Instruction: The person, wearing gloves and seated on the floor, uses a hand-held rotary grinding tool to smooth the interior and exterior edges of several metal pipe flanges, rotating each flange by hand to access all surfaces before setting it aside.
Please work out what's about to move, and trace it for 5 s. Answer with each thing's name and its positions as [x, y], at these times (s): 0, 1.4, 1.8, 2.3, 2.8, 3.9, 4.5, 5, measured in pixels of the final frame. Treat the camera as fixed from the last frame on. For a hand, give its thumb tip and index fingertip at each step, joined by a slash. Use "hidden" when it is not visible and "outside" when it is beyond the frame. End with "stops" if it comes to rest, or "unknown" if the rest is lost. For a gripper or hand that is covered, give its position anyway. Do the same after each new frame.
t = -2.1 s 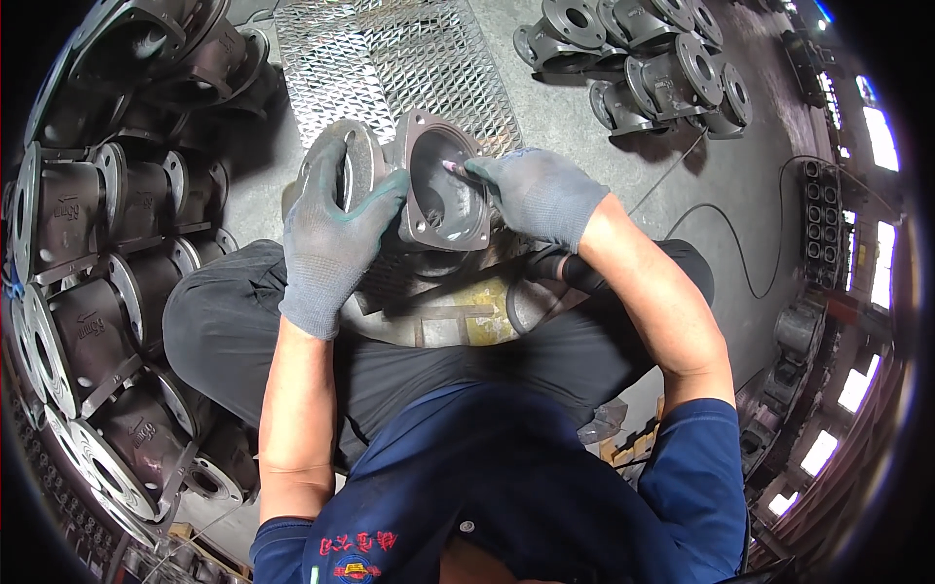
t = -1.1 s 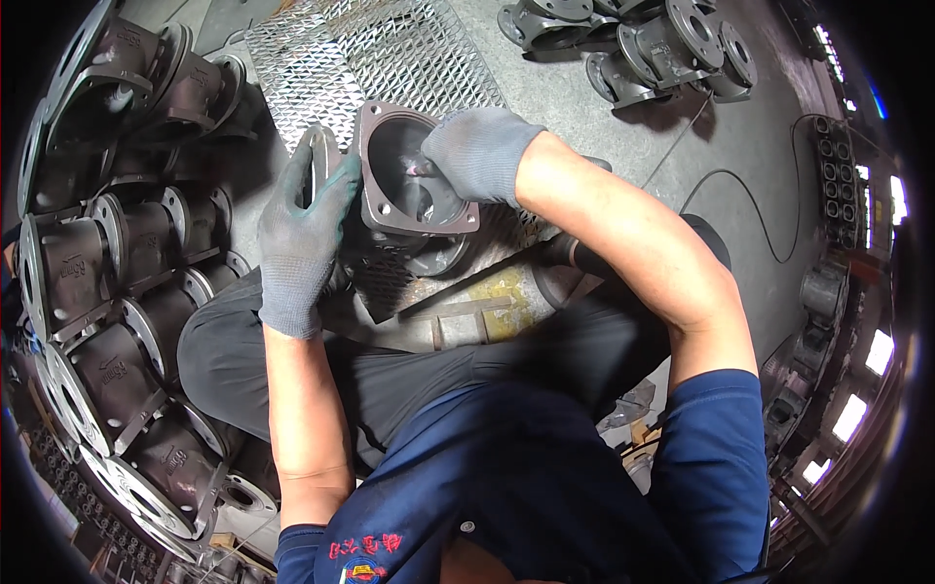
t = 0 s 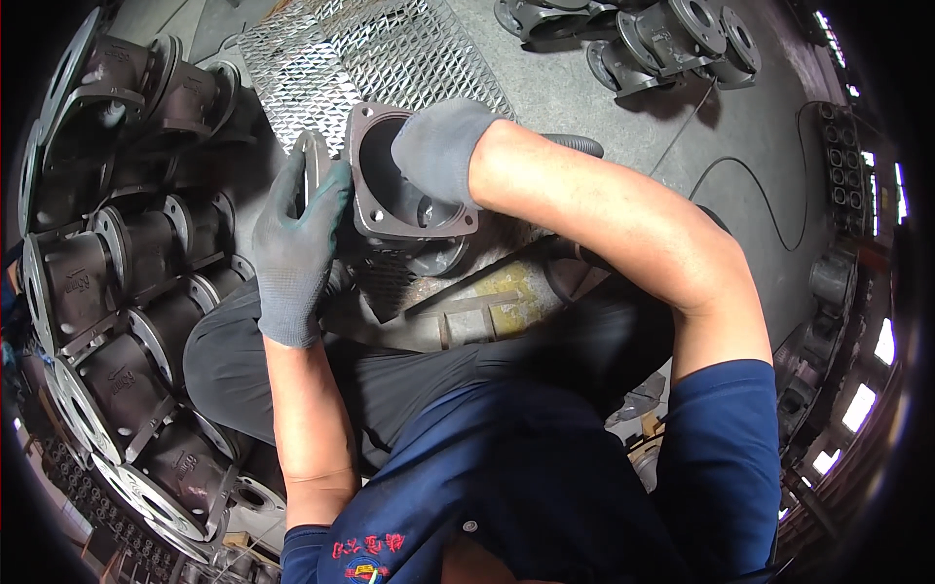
gray cast metal flanged valve body: [386, 182] [386, 192] [383, 197] [390, 196] [386, 196] [379, 195] [351, 201] [321, 219]
pen-style rotary grinder with pink tip: hidden hidden hidden hidden hidden [414, 168] [431, 143] [440, 145]
left hand: [335, 177]/[301, 151] [354, 188]/[307, 148] [352, 189]/[305, 151] [353, 190]/[305, 153] [347, 197]/[300, 165] [341, 204]/[291, 175] [282, 222]/[273, 197] [252, 261]/[267, 236]
right hand: [437, 172]/[440, 166] [438, 178]/[437, 165] [402, 200]/[408, 183] [405, 194]/[408, 181] [409, 202]/[415, 184] [441, 182]/[443, 172] [452, 156]/[430, 138] [466, 156]/[441, 132]

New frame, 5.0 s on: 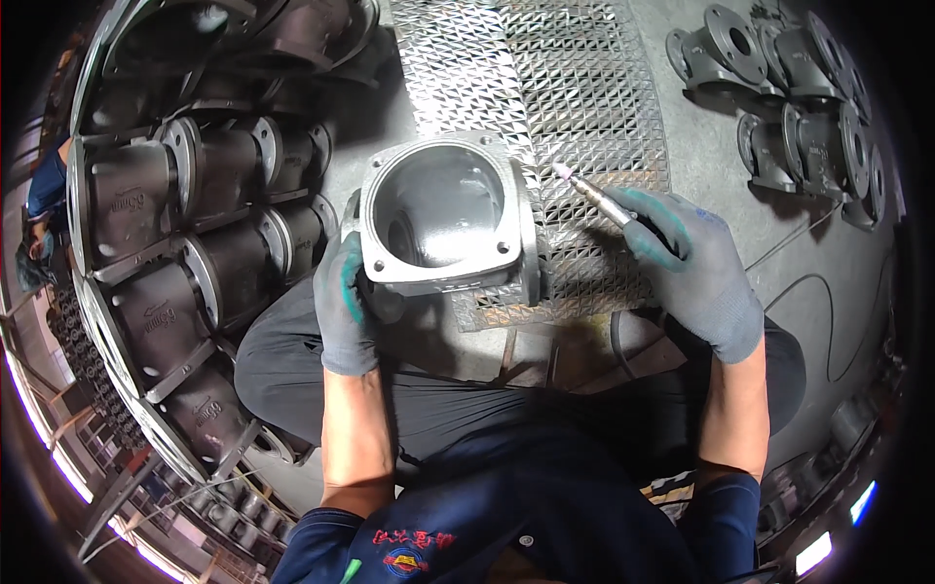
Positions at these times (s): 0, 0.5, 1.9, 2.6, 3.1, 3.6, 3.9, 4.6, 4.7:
gray cast metal flanged valve body: [441, 219] [485, 233] [529, 230] [518, 235] [513, 234] [515, 231] [519, 231] [538, 237] [534, 239]
pen-style rotary grinder with pink tip: [611, 209] [655, 189] [616, 218] [591, 203] [586, 205] [594, 205] [575, 218] [638, 253] [640, 254]
left hand: [348, 242]/[371, 214] [468, 301]/[390, 208] [525, 279]/[427, 190] [532, 285]/[435, 190] [528, 281]/[429, 190] [528, 280]/[430, 188] [528, 278]/[431, 185] [547, 311]/[452, 200] [547, 315]/[456, 203]
right hand: [632, 234]/[618, 194] [668, 223]/[657, 174] [625, 252]/[621, 195] [598, 222]/[585, 179] [596, 223]/[575, 193] [598, 222]/[577, 181] [590, 247]/[583, 195] [646, 275]/[647, 226] [646, 279]/[646, 232]

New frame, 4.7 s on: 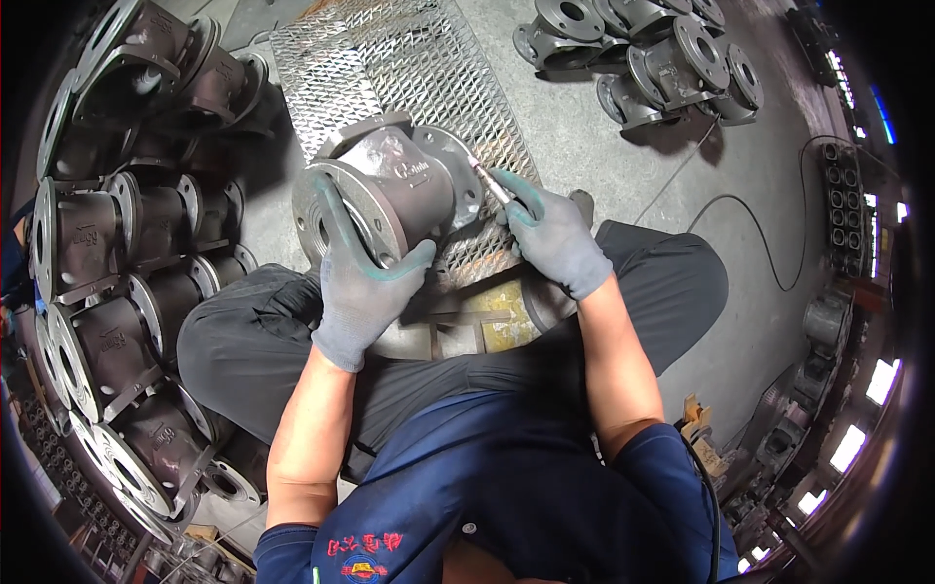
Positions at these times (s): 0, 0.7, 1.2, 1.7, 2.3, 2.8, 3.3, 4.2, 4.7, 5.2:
gray cast metal flanged valve body: [390, 190] [394, 193] [392, 193] [417, 184] [409, 220] [400, 221] [407, 217] [422, 199] [391, 219] [384, 220]
pen-style rotary grinder with pink tip: [498, 191] [497, 224] [516, 206] [486, 248] [480, 209] [488, 198] [494, 200] [515, 234] [497, 239] [449, 206]
left hand: [423, 252]/[326, 178] [427, 247]/[327, 176] [414, 264]/[338, 171] [405, 209]/[331, 145] [381, 217]/[340, 193] [392, 219]/[346, 197] [397, 219]/[353, 196] [434, 273]/[360, 177] [345, 209]/[298, 186] [336, 236]/[295, 201]
right hand: [510, 209]/[499, 173] [503, 243]/[494, 211] [527, 231]/[517, 197] [499, 271]/[487, 226] [487, 224]/[471, 188] [494, 213]/[475, 177] [505, 215]/[481, 185] [525, 253]/[515, 214] [508, 268]/[499, 222] [465, 237]/[456, 199]

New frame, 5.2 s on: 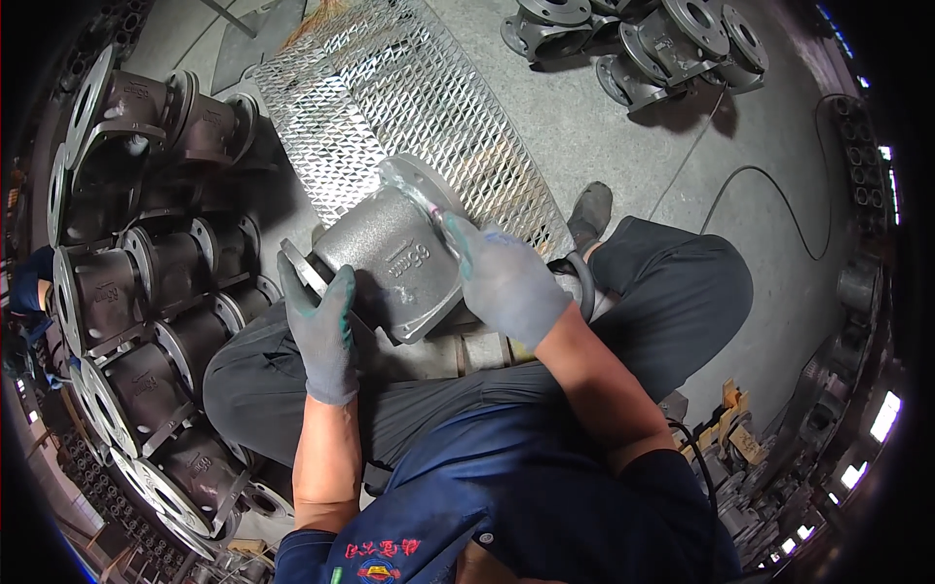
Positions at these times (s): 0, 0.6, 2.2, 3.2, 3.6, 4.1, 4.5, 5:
gray cast metal flanged valve body: [383, 248] [382, 253] [385, 247] [380, 254] [378, 250] [389, 242] [409, 221] [446, 201]
pen-style rotary grinder with pink tip: [446, 226] [449, 230] [451, 236] [495, 221] [485, 255] [460, 197] [424, 243] [494, 132]
left hand: [336, 271]/[295, 240] [350, 273]/[285, 246] [349, 277]/[292, 247] [343, 310]/[294, 247] [329, 286]/[315, 256] [399, 318]/[411, 306] [283, 282]/[285, 253] [355, 170]/[362, 171]
right hand: [464, 257]/[452, 218] [462, 245]/[447, 213] [464, 259]/[450, 217] [517, 256]/[495, 206] [468, 278]/[472, 280] [440, 250]/[446, 217] [463, 261]/[433, 225] [502, 150]/[492, 120]

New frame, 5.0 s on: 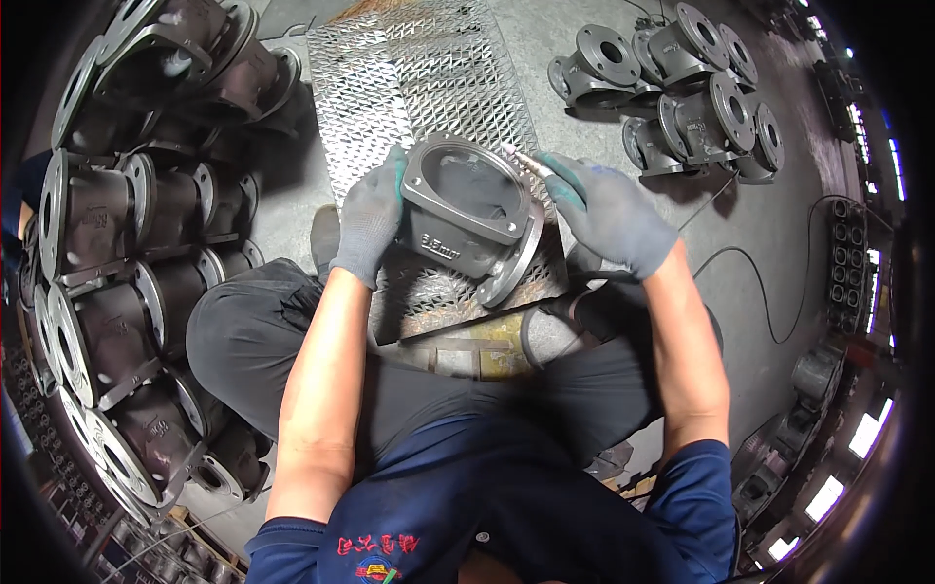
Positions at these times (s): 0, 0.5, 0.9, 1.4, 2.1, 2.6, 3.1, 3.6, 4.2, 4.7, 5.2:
gray cast metal flanged valve body: [467, 219] [467, 210] [466, 211] [466, 212] [463, 211] [461, 212] [462, 212] [464, 212] [452, 233] [458, 229] [410, 254]
pen-style rotary grinder with pink tip: [541, 171] [497, 153] [490, 155] [500, 151] [477, 156] [470, 155] [470, 158] [470, 161] [499, 167] [537, 217] hidden
left hand: [391, 165]/[392, 166] [399, 145]/[398, 170] [397, 152]/[397, 175] [393, 158]/[398, 183] [393, 154]/[397, 180] [393, 160]/[397, 172] [393, 160]/[399, 174] [393, 159]/[399, 179] [372, 204]/[381, 193] [384, 229]/[383, 205] [439, 316]/[394, 232]
right hand: [545, 191]/[540, 159] [522, 153]/[523, 150] [520, 154]/[521, 152] [518, 149]/[527, 147] [501, 148]/[506, 144] [497, 149]/[499, 148] [491, 152]/[495, 150] [487, 155]/[494, 151] [516, 184]/[527, 176] [535, 238]/[526, 236] [495, 230]/[489, 234]

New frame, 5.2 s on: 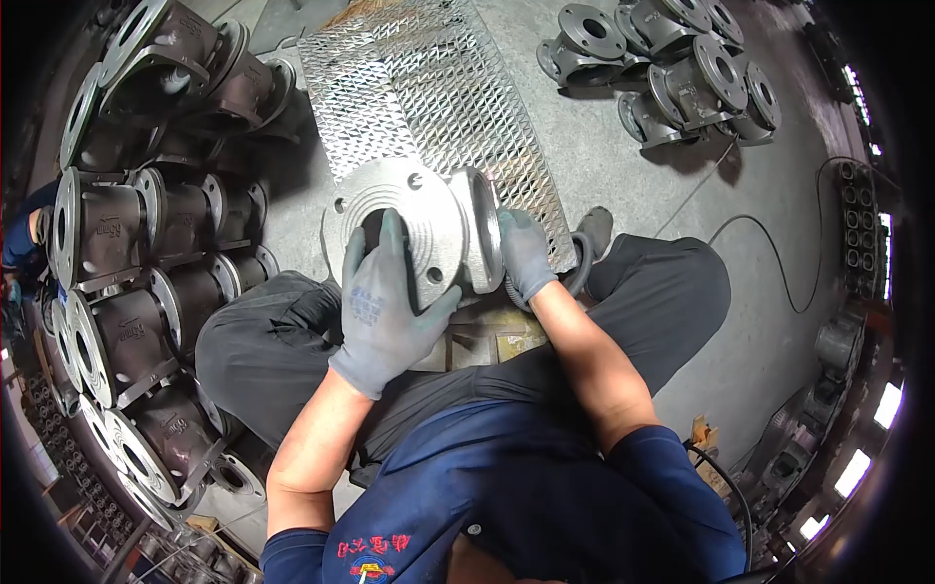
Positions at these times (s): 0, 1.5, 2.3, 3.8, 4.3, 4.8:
gray cast metal flanged valve body: [416, 237] [410, 216] [385, 222] stops
pen-style rotary grinder with pink tip: hidden [497, 212] [479, 206] [471, 217] [473, 223] [473, 225]
left hand: [446, 290]/[394, 209] [461, 268]/[360, 199] [438, 257]/[328, 204] [400, 250]/[320, 217] [408, 251]/[359, 212] [409, 250]/[356, 216]
right hand: [500, 210]/[495, 215] [513, 225]/[496, 201] [493, 225]/[496, 215] [484, 238]/[466, 203] [489, 244]/[475, 212] [483, 242]/[473, 209]

